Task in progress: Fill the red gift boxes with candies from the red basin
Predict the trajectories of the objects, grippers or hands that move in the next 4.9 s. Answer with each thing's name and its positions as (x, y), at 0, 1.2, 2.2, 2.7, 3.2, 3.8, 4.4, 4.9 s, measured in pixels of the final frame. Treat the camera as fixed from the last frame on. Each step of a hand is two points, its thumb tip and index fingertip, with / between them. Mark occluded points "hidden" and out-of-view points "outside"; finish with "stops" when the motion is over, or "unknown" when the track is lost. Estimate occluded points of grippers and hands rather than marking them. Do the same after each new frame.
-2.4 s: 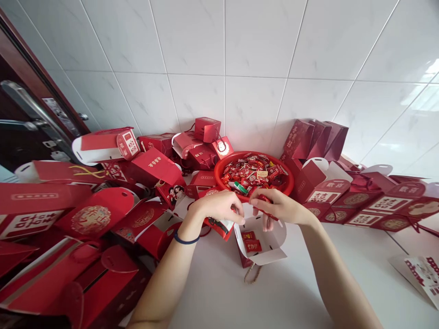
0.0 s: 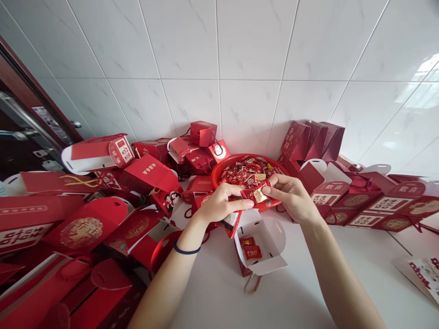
small red candy packet with gold label: (257, 194) (258, 234) (252, 242) (249, 247) (249, 247) (249, 247) hidden hidden
large red and white snack packet with yellow print: (231, 222) (224, 219) (227, 221) (240, 211) (256, 178) (255, 206) (257, 230) (280, 222)
left hand: (255, 203)/(246, 211) (247, 197)/(236, 210) (253, 203)/(229, 208) (254, 184)/(240, 203) (254, 194)/(254, 185) (252, 202)/(247, 207) (245, 202)/(246, 200) (256, 252)/(255, 264)
right hand: (263, 187)/(268, 193) (259, 225)/(256, 231) (259, 248)/(255, 261) (246, 232)/(252, 230) (268, 182)/(259, 182) (257, 200)/(252, 193) (258, 225)/(251, 219) (282, 215)/(277, 206)

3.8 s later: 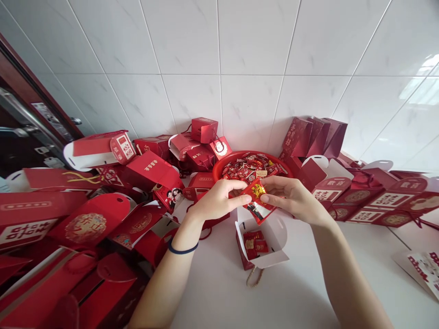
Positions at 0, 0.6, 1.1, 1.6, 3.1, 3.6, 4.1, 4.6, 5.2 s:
red gift box with beige rope handles: (259, 245) (259, 245) (259, 245) (261, 251) (258, 250) (259, 250) (258, 248) (258, 246) (251, 240)
large red and white snack packet with yellow print: (258, 201) (259, 225) (282, 217) (282, 229) (256, 245) hidden hidden hidden hidden
left hand: (254, 198)/(250, 203) (247, 198)/(248, 196) (258, 246)/(258, 258) (259, 248)/(259, 254) (233, 242)/(244, 225) (251, 265)/(253, 223) (258, 245)/(255, 219) (259, 238)/(261, 230) (252, 228)/(249, 220)
right hand: (260, 196)/(254, 189) (260, 221)/(253, 215) (284, 211)/(279, 201) (283, 222)/(276, 212) (276, 245)/(275, 217) (272, 237)/(268, 222) (275, 240)/(265, 231) (281, 232)/(276, 233) (270, 235)/(271, 242)

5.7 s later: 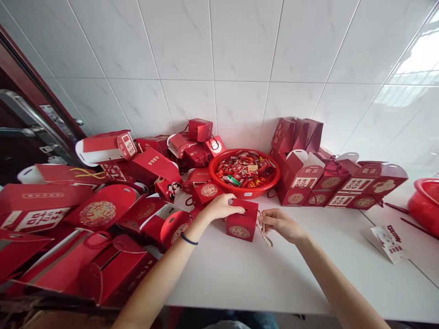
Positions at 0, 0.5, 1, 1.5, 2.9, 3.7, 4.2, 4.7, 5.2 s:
red gift box with beige rope handles: (241, 220) (242, 219) (258, 215) (263, 207) (277, 219) (311, 213) (305, 210) (300, 207) (298, 208)
left hand: (245, 210)/(240, 207) (239, 191)/(237, 188) (268, 194)/(268, 177) (257, 197)/(255, 183) (281, 230)/(276, 202) (278, 231)/(272, 201) (265, 228)/(268, 217) (263, 229)/(267, 222) (263, 230)/(267, 225)
right hand: (257, 217)/(262, 224) (265, 196)/(265, 203) (253, 192)/(257, 195) (259, 177)/(262, 184) (287, 202)/(291, 210) (327, 182)/(330, 192) (317, 181)/(320, 191) (310, 180)/(313, 190) (311, 179)/(312, 188)

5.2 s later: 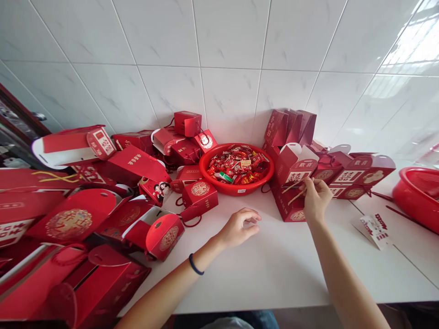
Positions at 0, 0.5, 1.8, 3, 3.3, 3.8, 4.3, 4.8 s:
red gift box with red cord handles: (200, 196) (200, 196) (209, 206) (235, 217) (234, 219) (235, 217) stops
left hand: (258, 228)/(262, 222) (212, 221)/(217, 214) (199, 205)/(204, 196) (231, 225)/(231, 228) (228, 230)/(231, 213) (229, 226)/(229, 194) (230, 219)/(231, 202) (240, 182)/(240, 172)
right hand: (305, 174)/(306, 183) (296, 179)/(301, 188) (265, 205)/(266, 214) (247, 217)/(253, 220) (247, 224)/(232, 219) (243, 222)/(249, 203) (249, 211)/(251, 199) (249, 165)/(249, 167)

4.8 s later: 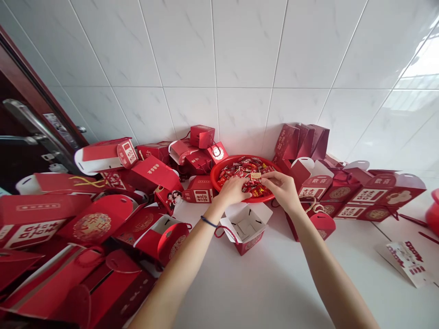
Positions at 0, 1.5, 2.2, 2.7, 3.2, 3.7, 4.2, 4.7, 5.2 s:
bunch of red wrapped candies: hidden hidden (249, 179) (271, 172) (270, 172) (272, 172) (268, 172) (270, 171) (273, 171)
red and white wrapped candy: hidden hidden hidden hidden hidden hidden (253, 159) (272, 172) hidden
left hand: (250, 194)/(250, 184) (246, 167)/(250, 169) (249, 170)/(252, 170) (255, 185)/(257, 177) (239, 173)/(240, 167) (250, 161)/(250, 160) (255, 161)/(253, 152) (251, 170)/(252, 169) (254, 175)/(251, 174)
right hand: (260, 178)/(260, 180) (252, 171)/(251, 175) (251, 174)/(255, 176) (270, 167)/(270, 169) (269, 166)/(270, 168) (271, 166)/(272, 169) (267, 165)/(268, 166) (272, 165)/(275, 166) (279, 165)/(280, 166)

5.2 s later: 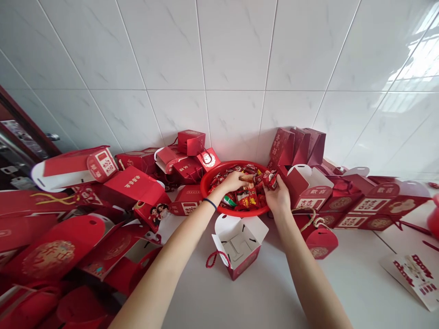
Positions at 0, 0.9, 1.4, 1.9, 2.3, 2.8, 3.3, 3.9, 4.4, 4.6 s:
bunch of red wrapped candies: (269, 180) (271, 180) (270, 179) (271, 179) (270, 179) (270, 180) (271, 180) (270, 179) (278, 174) (294, 172)
red and gold wrapped candy: hidden hidden hidden hidden hidden hidden (245, 178) (255, 181) (266, 173) (279, 170)
left hand: (249, 184)/(246, 183) (261, 189)/(259, 189) (237, 173)/(238, 167) (249, 199)/(249, 193) (256, 181)/(243, 183) (253, 175)/(246, 178) (248, 183)/(250, 178) (257, 184)/(256, 185) (262, 175)/(262, 173) (250, 176)/(252, 179)
right hand: (275, 173)/(276, 175) (278, 174)/(277, 173) (277, 173)/(276, 174) (277, 174)/(279, 177) (276, 174)/(276, 175) (273, 173)/(271, 174) (276, 172)/(274, 173) (275, 172)/(274, 173) (277, 166)/(278, 169) (292, 162)/(293, 166)

